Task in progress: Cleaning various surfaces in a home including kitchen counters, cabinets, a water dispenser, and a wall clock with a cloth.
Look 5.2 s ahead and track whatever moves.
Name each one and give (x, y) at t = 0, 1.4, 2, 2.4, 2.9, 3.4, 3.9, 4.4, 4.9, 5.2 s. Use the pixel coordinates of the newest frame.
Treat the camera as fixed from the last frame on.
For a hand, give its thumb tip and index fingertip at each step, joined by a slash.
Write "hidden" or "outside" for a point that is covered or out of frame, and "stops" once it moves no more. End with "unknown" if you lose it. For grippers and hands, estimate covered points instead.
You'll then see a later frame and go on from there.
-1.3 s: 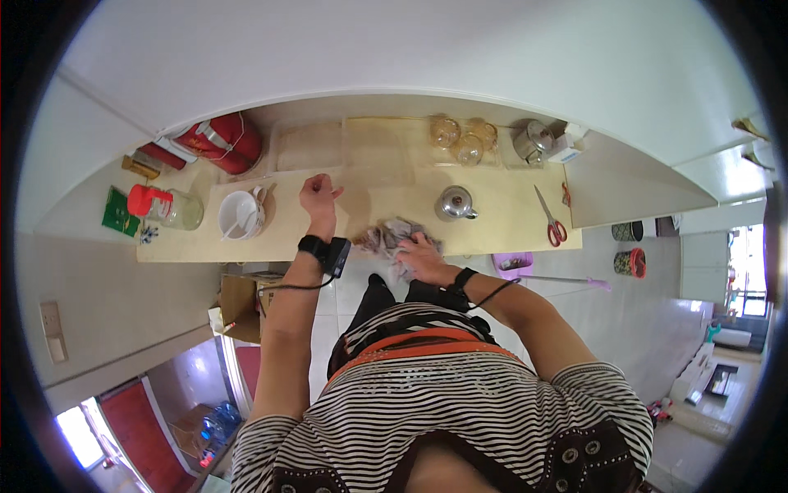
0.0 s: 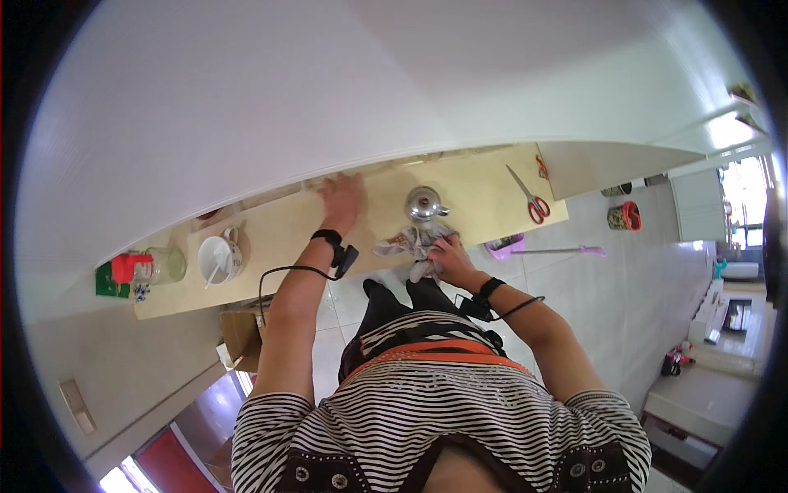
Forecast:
grey cleaning cloth: (419, 243) (403, 213) (441, 196) (455, 204) (455, 204) (455, 204) (451, 207) (444, 206) (453, 202) (444, 205)
small steel teapot: (424, 205) hidden (314, 161) (335, 148) stops
large red-handled scissors: (531, 198) (531, 198) (531, 198) (531, 198) (531, 198) (527, 191) (503, 209) (512, 228) (544, 178) (542, 184)
small orange-handled scissors: (542, 166) (542, 166) (542, 166) (537, 161) (532, 152) (528, 144) stops
left hand: (351, 197)/(350, 173) (323, 170)/(303, 147) (313, 173)/(293, 135) (331, 227)/(319, 184) (355, 244)/(350, 200) (385, 241)/(384, 200) (417, 225)/(416, 197) (426, 242)/(422, 211) (418, 231)/(421, 208) (393, 247)/(396, 227)
right hand: (429, 269)/(422, 259) (372, 252)/(365, 237) (421, 207)/(414, 191) (500, 174)/(506, 156) (497, 168)/(498, 166) (492, 190)/(498, 182) (466, 203)/(466, 194) (489, 231)/(489, 225) (510, 182)/(515, 171) (423, 236)/(414, 201)

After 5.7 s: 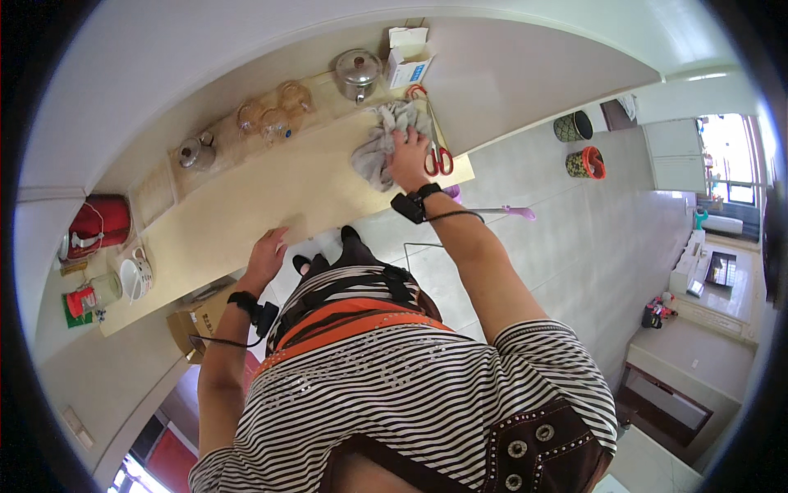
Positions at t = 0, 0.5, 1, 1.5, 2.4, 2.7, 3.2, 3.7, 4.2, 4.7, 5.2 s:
grey cleaning cloth: (390, 142) (430, 212) (461, 189) (353, 157) (205, 256) (173, 296) (148, 300) (127, 312) stops
glass pitcher with red lid: (96, 293) (96, 293) (96, 293) (96, 293) (96, 293) (96, 293) (96, 293) (96, 293) (101, 294) (80, 301) (110, 240)
left hand: (277, 245)/(280, 227) (381, 192)/(398, 180) (408, 202)/(413, 193) (300, 224)/(300, 209) (250, 356)/(238, 346) (238, 365)/(226, 356) (240, 381)/(228, 378) (223, 372)/(211, 365) (209, 373)/(198, 366) (206, 372)/(194, 361) (170, 339)/(155, 332)
right hand: (374, 159)/(381, 133) (428, 212)/(443, 196) (465, 191)/(473, 182) (347, 205)/(331, 182) (230, 281)/(225, 285) (183, 301)/(175, 309) (161, 320)/(148, 316) (126, 310)/(114, 290) (109, 299)/(113, 284) (93, 303)/(97, 296) (139, 229)/(145, 219)

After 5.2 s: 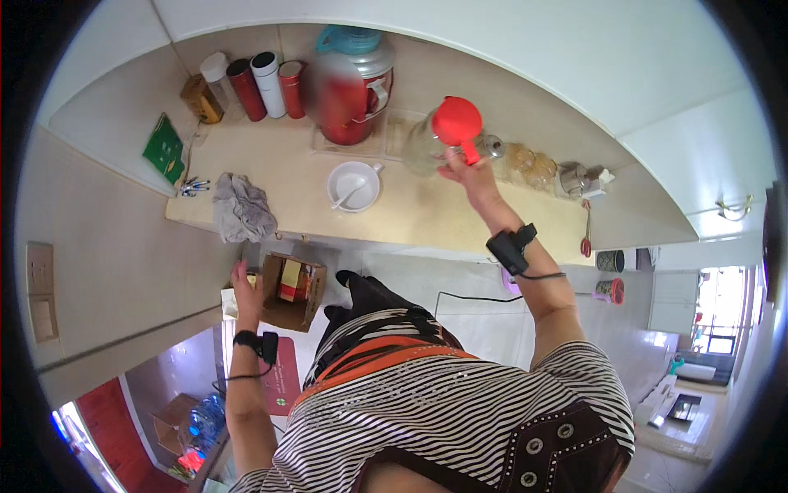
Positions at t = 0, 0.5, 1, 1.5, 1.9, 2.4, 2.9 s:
grey cleaning cloth: (243, 208) (250, 201) (259, 207) (232, 223) (124, 213) (101, 249) hidden
glass pitcher with red lid: (441, 137) (437, 121) (425, 121) stops
left hand: (253, 276)/(240, 257) (278, 235)/(238, 202) (281, 210)/(271, 195) (239, 233)/(239, 219) (136, 227)/(139, 205) (111, 254)/(109, 237) unknown
right hand: (427, 153)/(424, 150) (456, 119)/(451, 120) (466, 151)/(466, 145) (466, 190)/(466, 184) (429, 204)/(427, 205) (388, 222)/(388, 224) (310, 262)/(315, 263)

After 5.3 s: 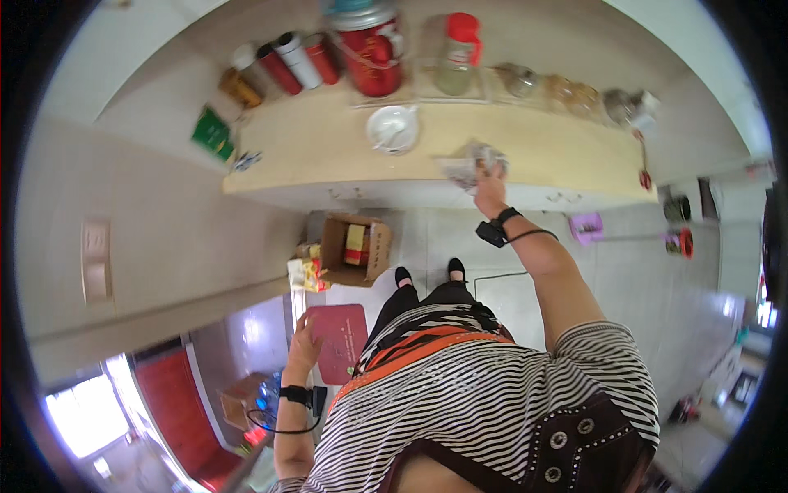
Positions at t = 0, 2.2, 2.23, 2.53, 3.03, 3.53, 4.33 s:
grey cleaning cloth: (474, 165) (750, 144) (743, 133) hidden hidden hidden hidden
right hand: (487, 184)/(483, 155) (633, 279)/(629, 279) (635, 279)/(630, 281) (645, 282)/(640, 287) (637, 253)/(630, 247) unknown

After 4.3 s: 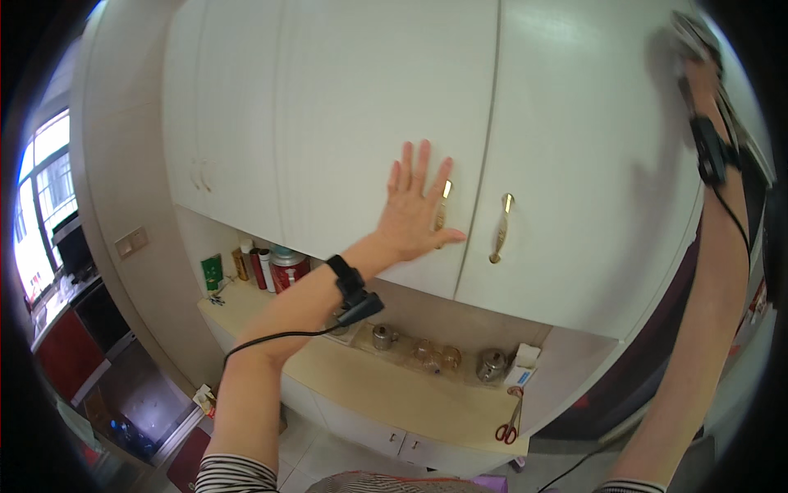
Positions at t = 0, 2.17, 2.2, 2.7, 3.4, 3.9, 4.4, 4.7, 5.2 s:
grey cleaning cloth: (697, 47) (311, 53) (317, 51) (307, 100) (281, 93) (258, 82) (249, 81) (249, 126) (239, 77)
left hand: (451, 243)/(434, 167) (263, 91)/(286, 41) (266, 89)/(289, 39) (271, 133)/(268, 94) (275, 72)/(262, 70) (257, 70)/(235, 60) (252, 74)/(236, 57) (260, 134)/(251, 104) (245, 72)/(229, 57)
right hand: (669, 44)/(686, 32) (383, 61)/(377, 23) (382, 60)/(376, 23) (319, 90)/(306, 56) (286, 81)/(280, 65) (277, 73)/(277, 53) (283, 82)/(283, 50) (275, 96)/(268, 63) (243, 100)/(235, 70)

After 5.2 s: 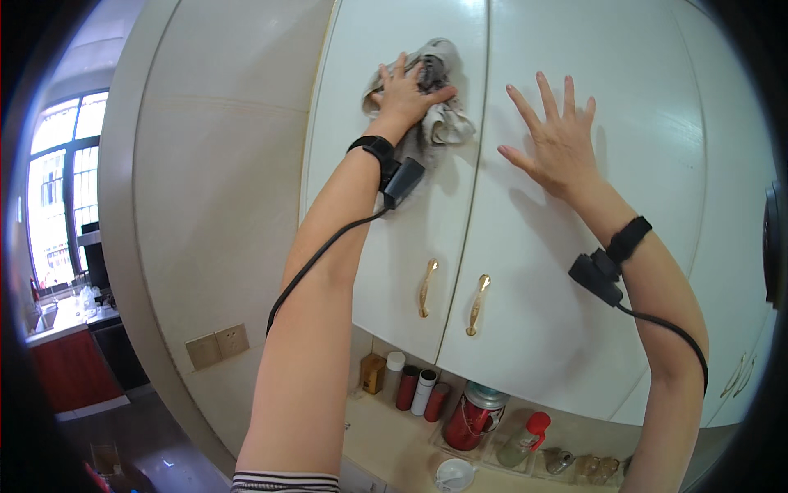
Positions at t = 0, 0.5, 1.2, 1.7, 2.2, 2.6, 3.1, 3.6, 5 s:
grey cleaning cloth: (421, 101) (349, 261) (475, 308) (506, 200) (432, 108) (355, 246) (429, 327) (511, 402) (594, 274)
left hand: (442, 97)/(400, 65) (351, 244)/(317, 240) (466, 314)/(458, 283) (487, 194)/(495, 148) (444, 82)/(417, 59) (356, 226)/(330, 224) (415, 313)/(407, 322) (478, 359)/(456, 357) (623, 177)/(621, 170)
right hand: (489, 150)/(490, 90) (481, 218)/(471, 168) (534, 258)/(520, 220) (548, 229)/(550, 177) (566, 217)/(566, 178) (559, 240)/(553, 213) (545, 279)/(534, 267) (596, 333)/(584, 315) (554, 305)/(572, 274)

